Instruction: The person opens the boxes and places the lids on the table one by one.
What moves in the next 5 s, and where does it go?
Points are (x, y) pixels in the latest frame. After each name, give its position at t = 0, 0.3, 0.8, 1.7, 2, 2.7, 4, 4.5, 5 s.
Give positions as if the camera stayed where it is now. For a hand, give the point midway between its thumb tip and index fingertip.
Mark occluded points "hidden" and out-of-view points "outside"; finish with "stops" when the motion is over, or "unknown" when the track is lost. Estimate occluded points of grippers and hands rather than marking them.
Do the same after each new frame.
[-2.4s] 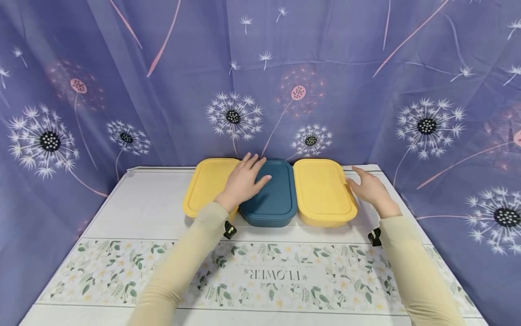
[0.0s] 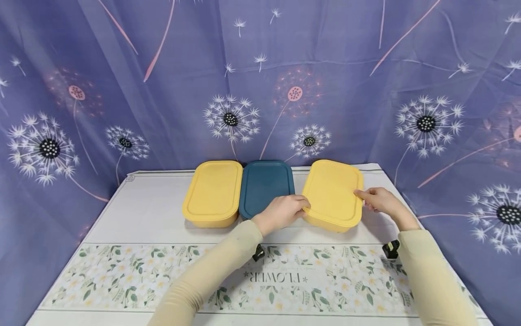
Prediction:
yellow plastic box: (330, 226) (329, 227) (332, 227) (327, 226) (327, 227) (334, 228) (342, 216) (338, 216) (344, 215)
left hand: (311, 213) (311, 212) (320, 217) (313, 208) (312, 207) (325, 221) (313, 211) (308, 205) (314, 204)
right hand: (363, 198) (363, 200) (364, 189) (369, 200) (372, 201) (378, 182) (380, 191) (377, 194) (383, 195)

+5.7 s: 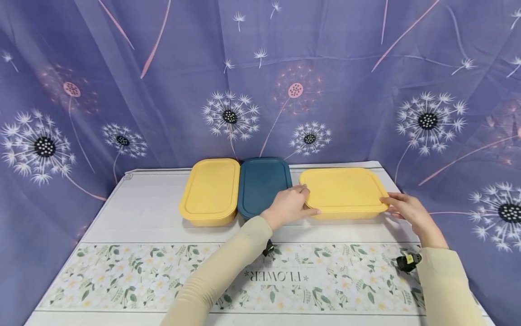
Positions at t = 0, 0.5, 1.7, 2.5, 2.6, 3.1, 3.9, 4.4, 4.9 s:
yellow plastic box: (346, 215) (347, 215) (349, 217) (349, 216) (349, 216) (349, 216) (349, 215) (344, 171) (344, 171)
left hand: (315, 209) (315, 210) (319, 198) stops

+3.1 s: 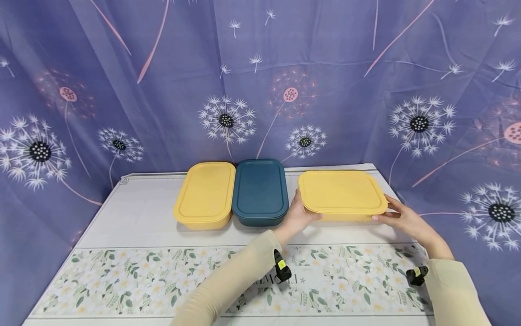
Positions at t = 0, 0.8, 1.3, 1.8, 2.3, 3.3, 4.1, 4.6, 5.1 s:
yellow box lid: (342, 191) (343, 191) (343, 191) (344, 192) (342, 191) (344, 194) (345, 196) (348, 201) (350, 203)
yellow plastic box: (344, 217) (345, 214) (337, 178) stops
left hand: (313, 200) (313, 198) (316, 198) (315, 200) (315, 197) (313, 201) (314, 206) (315, 211) (318, 212)
right hand: (382, 204) (383, 202) (384, 204) (385, 205) (383, 202) (392, 207) (390, 210) (395, 213) (399, 214)

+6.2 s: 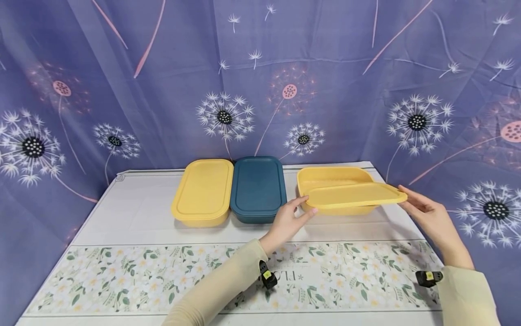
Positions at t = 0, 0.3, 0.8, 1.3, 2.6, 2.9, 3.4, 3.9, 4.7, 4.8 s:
yellow box lid: (355, 195) (355, 193) (354, 189) (356, 188) (364, 181) (364, 187) (364, 193) (361, 210) (357, 232) (357, 234)
left hand: (316, 202) (314, 201) (314, 199) (315, 198) (313, 187) (312, 186) (313, 187) (314, 199) (313, 214) (314, 216)
right hand: (404, 195) (401, 191) (398, 183) (402, 180) (423, 175) (424, 177) (426, 177) (413, 188) (399, 206) (399, 207)

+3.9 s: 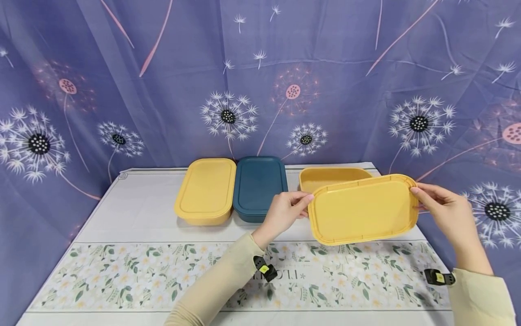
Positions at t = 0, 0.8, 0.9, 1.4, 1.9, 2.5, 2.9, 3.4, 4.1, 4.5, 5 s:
yellow box lid: (364, 210) (359, 231) (359, 233) (360, 236) (361, 233) (358, 227) (358, 227) (358, 228) (360, 235) (362, 238) (363, 245)
left hand: (317, 198) (316, 214) (316, 215) (317, 218) (318, 215) (318, 208) (318, 206) (318, 205) (320, 213) (321, 216) (322, 221)
right hand: (415, 188) (401, 206) (401, 207) (399, 211) (397, 206) (394, 202) (393, 204) (393, 203) (396, 210) (397, 212) (397, 223)

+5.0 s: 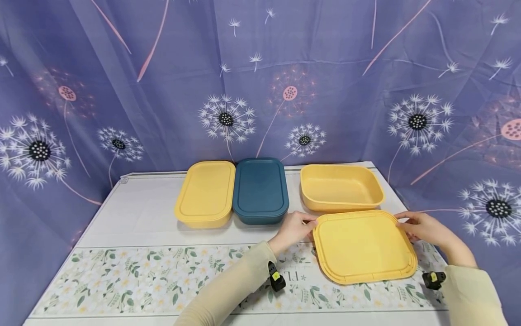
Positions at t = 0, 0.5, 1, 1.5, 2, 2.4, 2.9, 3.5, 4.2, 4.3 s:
left hand: (322, 222) (320, 219) (320, 218) (320, 218) (319, 220) (318, 219) (319, 219) (318, 222) (315, 229) (312, 229)
right hand: (397, 222) (391, 217) (391, 215) (390, 214) (390, 214) (390, 214) (391, 213) (394, 216) (381, 204) (376, 204)

